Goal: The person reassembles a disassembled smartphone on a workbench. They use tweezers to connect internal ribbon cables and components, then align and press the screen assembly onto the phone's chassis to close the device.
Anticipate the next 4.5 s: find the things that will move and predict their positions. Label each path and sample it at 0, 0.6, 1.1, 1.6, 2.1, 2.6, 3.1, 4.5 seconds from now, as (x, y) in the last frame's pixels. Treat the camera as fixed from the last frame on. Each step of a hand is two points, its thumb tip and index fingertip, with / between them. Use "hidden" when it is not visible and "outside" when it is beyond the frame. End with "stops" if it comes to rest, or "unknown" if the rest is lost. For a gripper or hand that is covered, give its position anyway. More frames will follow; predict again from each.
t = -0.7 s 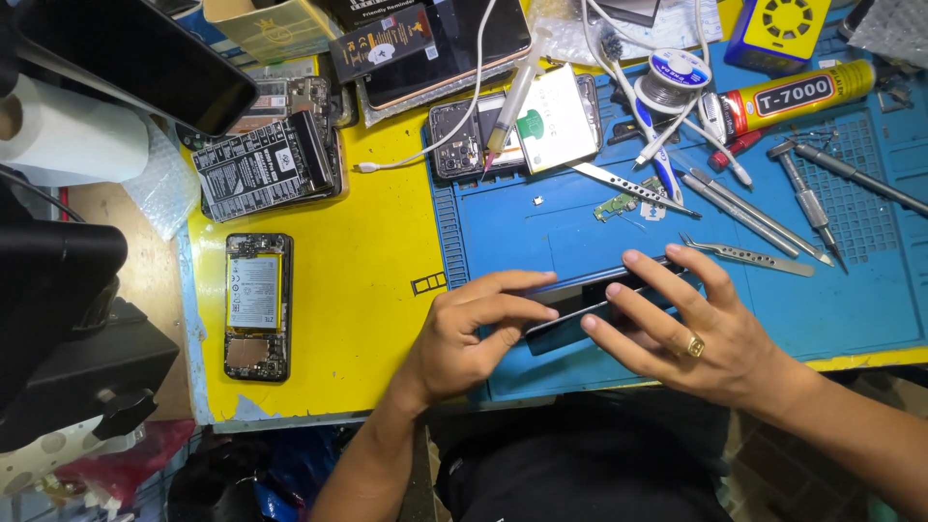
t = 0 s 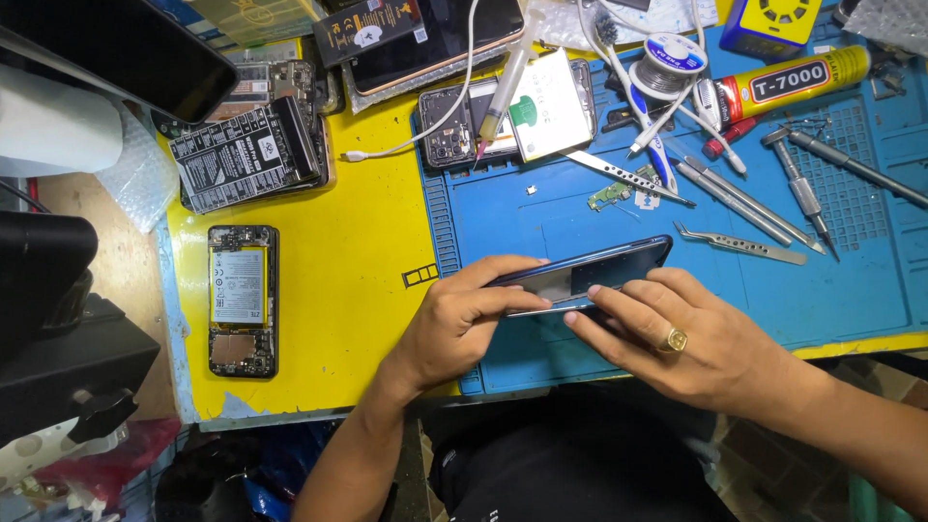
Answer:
blue smartphone with black screen assembly: (580, 281) (578, 284) (578, 292) (584, 285) (600, 280) (613, 273) (591, 332) (597, 310)
left hand: (512, 303)/(546, 306) (545, 335)/(549, 307) (541, 326)/(550, 310) (542, 329)/(549, 311) (570, 322)/(561, 299) (590, 310)/(590, 302) (552, 358)/(558, 341) (588, 358)/(584, 276)
right hand: (617, 332)/(575, 318) (606, 332)/(583, 310) (593, 285)/(568, 255) (648, 292)/(613, 237) (646, 272)/(618, 237) (646, 262)/(624, 225) (640, 346)/(621, 295) (632, 352)/(614, 281)

